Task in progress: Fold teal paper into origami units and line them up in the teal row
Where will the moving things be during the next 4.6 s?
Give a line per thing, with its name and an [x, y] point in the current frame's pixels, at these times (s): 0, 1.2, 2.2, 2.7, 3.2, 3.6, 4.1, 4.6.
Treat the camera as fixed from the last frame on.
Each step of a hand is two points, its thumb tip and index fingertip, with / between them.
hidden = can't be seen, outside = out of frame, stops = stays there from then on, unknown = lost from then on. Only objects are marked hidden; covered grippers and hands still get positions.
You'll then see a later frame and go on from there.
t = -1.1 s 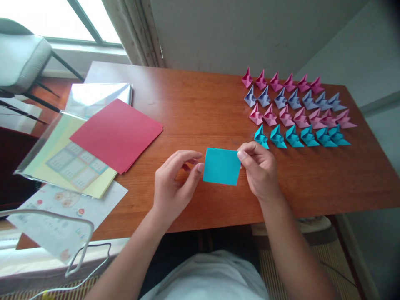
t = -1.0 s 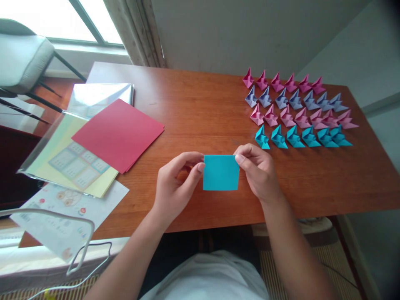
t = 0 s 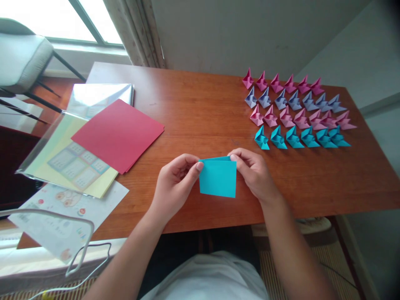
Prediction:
teal origami paper: [218, 178] [207, 182] [216, 189] [209, 179] [212, 192] [208, 187] [214, 168] [204, 187]
left hand: [205, 165]/[202, 171] [198, 175]/[203, 165] [212, 169]/[209, 176] [203, 163]/[200, 170] [213, 176]/[208, 185] [207, 169]/[206, 176] [204, 163]/[205, 170] [203, 166]/[204, 170]
right hand: [231, 156]/[228, 165] [248, 152]/[230, 165] [217, 171]/[219, 175] [226, 165]/[228, 171] [218, 178]/[220, 181] [221, 173]/[222, 177] [228, 157]/[229, 161] [216, 174]/[216, 177]

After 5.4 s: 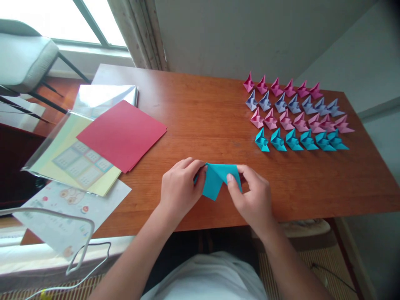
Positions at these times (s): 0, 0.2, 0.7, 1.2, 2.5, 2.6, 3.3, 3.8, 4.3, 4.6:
teal origami paper: [216, 178] [222, 173] [220, 180] [220, 181] [214, 182] stops
left hand: [204, 168]/[204, 170] [211, 169]/[209, 163] [205, 184]/[210, 171] [207, 185]/[210, 169] [202, 183]/[211, 169] stops
right hand: [228, 177]/[227, 176] [231, 169]/[231, 164] [234, 172]/[239, 177] [235, 172]/[233, 169] [228, 195]/[218, 190] stops

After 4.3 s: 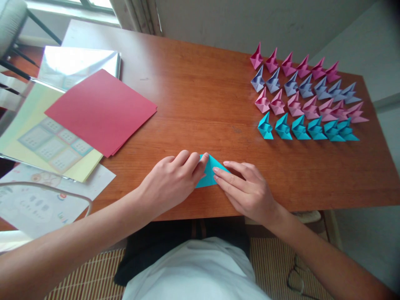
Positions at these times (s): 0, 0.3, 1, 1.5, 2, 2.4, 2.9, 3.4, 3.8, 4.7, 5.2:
teal origami paper: [209, 172] [210, 171] [211, 168] [211, 169] [211, 169] [212, 169] [212, 169] [217, 171] stops
left hand: [199, 173]/[205, 156] [198, 170]/[205, 159] [201, 178]/[211, 165] [200, 179]/[211, 166] [199, 179]/[210, 167] [199, 179]/[211, 169] [198, 181]/[211, 169] [206, 190]/[211, 170] [208, 194]/[211, 171] [206, 197]/[211, 172] [208, 182]/[213, 172]
right hand: [224, 185]/[214, 180] [223, 184]/[213, 181] [223, 185]/[214, 180] [225, 184]/[213, 182] [226, 185]/[213, 181] [226, 185]/[211, 181] [227, 184]/[215, 182] [212, 152]/[218, 155] [216, 156]/[224, 159] [229, 173]/[240, 177] [232, 179]/[232, 183]

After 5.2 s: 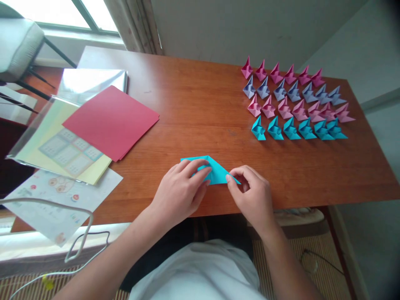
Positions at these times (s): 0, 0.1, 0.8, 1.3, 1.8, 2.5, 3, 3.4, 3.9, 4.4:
teal origami paper: [214, 170] [213, 169] [213, 168] [215, 165] [213, 163] [212, 164] [210, 166] [206, 167] stops
left hand: [207, 181]/[212, 172] [207, 173]/[211, 168] [209, 165]/[211, 166] [197, 161]/[205, 150] [199, 168]/[201, 157] [196, 170]/[203, 153] stops
right hand: [229, 178]/[230, 181] [231, 179]/[231, 182] [234, 172]/[236, 159] [228, 157]/[230, 156] [228, 157]/[230, 158] [228, 157]/[228, 156] [224, 162]/[217, 156] [223, 172]/[213, 168] [222, 175]/[215, 173] [221, 177]/[213, 174]

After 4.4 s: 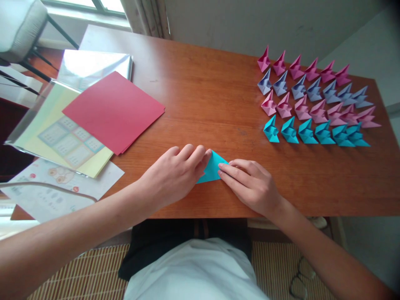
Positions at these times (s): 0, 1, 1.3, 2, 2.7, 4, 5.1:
left hand: [199, 169]/[209, 153] [209, 197]/[213, 174] [213, 205]/[214, 174] stops
right hand: [227, 179]/[219, 175] [229, 181]/[217, 176] [229, 181]/[218, 176] [229, 183]/[217, 179] [228, 184]/[218, 178] [231, 180]/[218, 173] [221, 166]/[214, 155]

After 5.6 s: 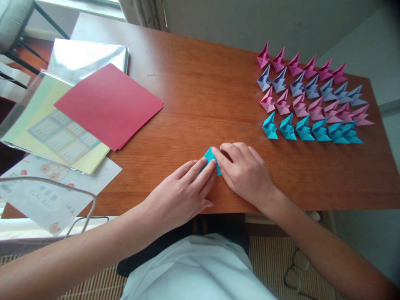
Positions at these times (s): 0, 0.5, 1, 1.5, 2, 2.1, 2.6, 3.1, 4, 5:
teal origami paper: [211, 157] [212, 157] [212, 157] [212, 157] [212, 158] [212, 157] [216, 160] [216, 159] [222, 164] [217, 176]
left hand: [213, 201]/[216, 171] [213, 199]/[214, 169] [213, 200]/[216, 170] [213, 199]/[215, 171] [214, 200]/[216, 171] [213, 199]/[216, 171] [213, 199]/[217, 171] [216, 196]/[217, 168] [215, 188]/[218, 169] [217, 171]/[216, 163]
right hand: [221, 161]/[213, 151] [220, 161]/[213, 151] [220, 162]/[213, 150] [220, 161]/[213, 150] [220, 162]/[213, 149] [221, 163]/[214, 151] [231, 168]/[222, 158] [231, 168]/[223, 157] [245, 177]/[241, 163] [233, 173]/[232, 177]

